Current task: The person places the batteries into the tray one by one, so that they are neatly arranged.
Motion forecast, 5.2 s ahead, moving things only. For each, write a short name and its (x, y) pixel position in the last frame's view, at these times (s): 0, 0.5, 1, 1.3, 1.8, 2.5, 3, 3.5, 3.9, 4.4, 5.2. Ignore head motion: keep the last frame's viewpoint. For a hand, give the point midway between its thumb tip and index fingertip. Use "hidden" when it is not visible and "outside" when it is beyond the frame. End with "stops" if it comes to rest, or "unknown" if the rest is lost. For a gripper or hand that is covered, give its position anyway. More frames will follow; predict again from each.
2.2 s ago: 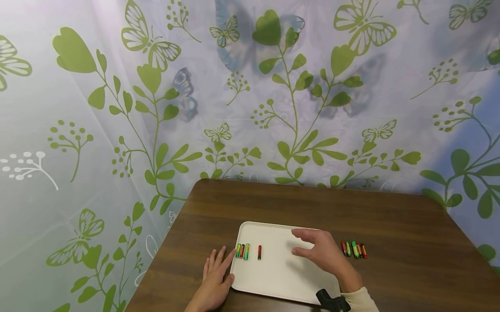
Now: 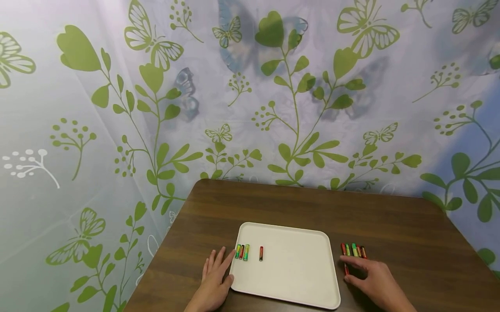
red and black battery: (261, 253) (261, 253) (261, 253) (261, 253) (261, 253) (251, 252) stops
red and black battery: (346, 270) (326, 253) (298, 243) (284, 241) (268, 249) (256, 252) stops
right hand: (345, 271) (328, 255) (300, 243) (285, 243) (269, 252) (255, 254) (252, 254) (258, 251) (276, 245) (303, 244) (357, 248)

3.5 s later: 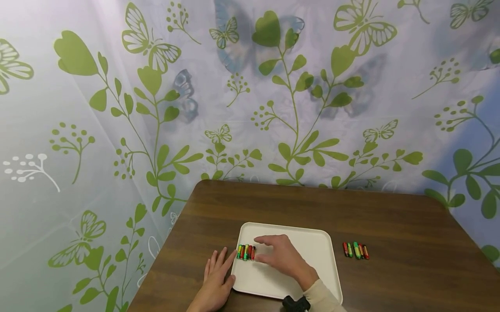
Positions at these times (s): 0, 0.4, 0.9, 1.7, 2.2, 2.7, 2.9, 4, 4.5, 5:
red and black battery: (366, 251) (366, 251) (366, 251) (366, 251) (366, 251) (366, 251) (367, 252) (327, 245) (298, 242) (279, 243)
right hand: (258, 250) (277, 244) (303, 243) (358, 247) (367, 252) (366, 253) (367, 254) (329, 245) (299, 242) (279, 244)

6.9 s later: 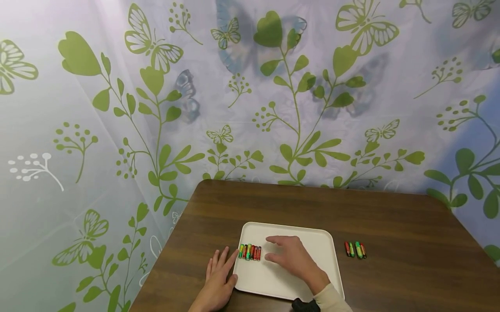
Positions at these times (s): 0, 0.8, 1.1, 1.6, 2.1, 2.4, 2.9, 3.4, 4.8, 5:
red and black battery: (363, 250) (363, 250) (363, 250) (363, 250) (363, 250) (363, 250) (367, 254) (367, 253) (301, 240) (292, 240)
right hand: (269, 249) (306, 245) (322, 243) (348, 244) (369, 253) (372, 256) (371, 257) (369, 254) (303, 241) (294, 241)

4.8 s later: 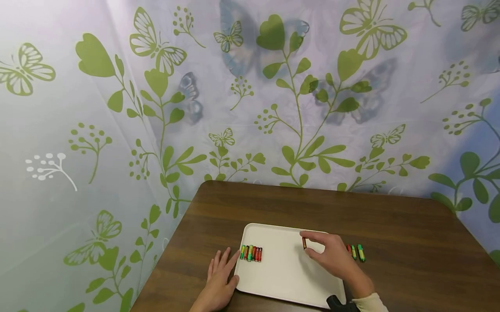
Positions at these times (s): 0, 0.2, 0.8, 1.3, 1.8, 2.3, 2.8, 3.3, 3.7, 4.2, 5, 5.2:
red and black battery: (305, 243) (296, 242) (274, 247) (264, 254) stops
right hand: (307, 243) (298, 243) (276, 248) (266, 255) (263, 255) (283, 247) (314, 240) (339, 245) (356, 250) (363, 254) (361, 254) (358, 253)

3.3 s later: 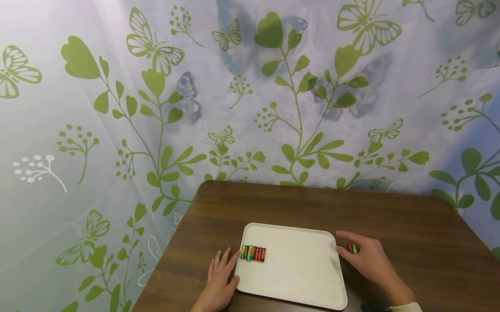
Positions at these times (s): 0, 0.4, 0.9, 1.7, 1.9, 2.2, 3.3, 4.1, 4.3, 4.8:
green and yellow battery: (362, 251) (362, 251) (362, 250) (361, 250) (359, 248) (348, 249) (293, 248) (270, 253) stops
right hand: (340, 242) (357, 247) (364, 251) (363, 251) (360, 249) (350, 251) (294, 249) (271, 255) stops

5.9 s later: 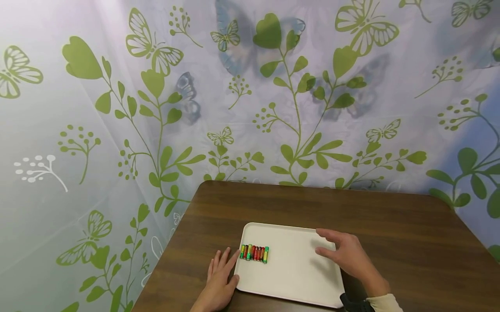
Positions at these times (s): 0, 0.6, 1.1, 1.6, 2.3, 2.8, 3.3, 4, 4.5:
green and yellow battery: (353, 249) (353, 249) (353, 249) (354, 249) (353, 246) (330, 246) (299, 245) (273, 251) (270, 254)
right hand: (321, 241) (346, 241) (351, 248) (354, 249) (355, 247) (332, 246) (301, 246) (275, 253) (271, 254)

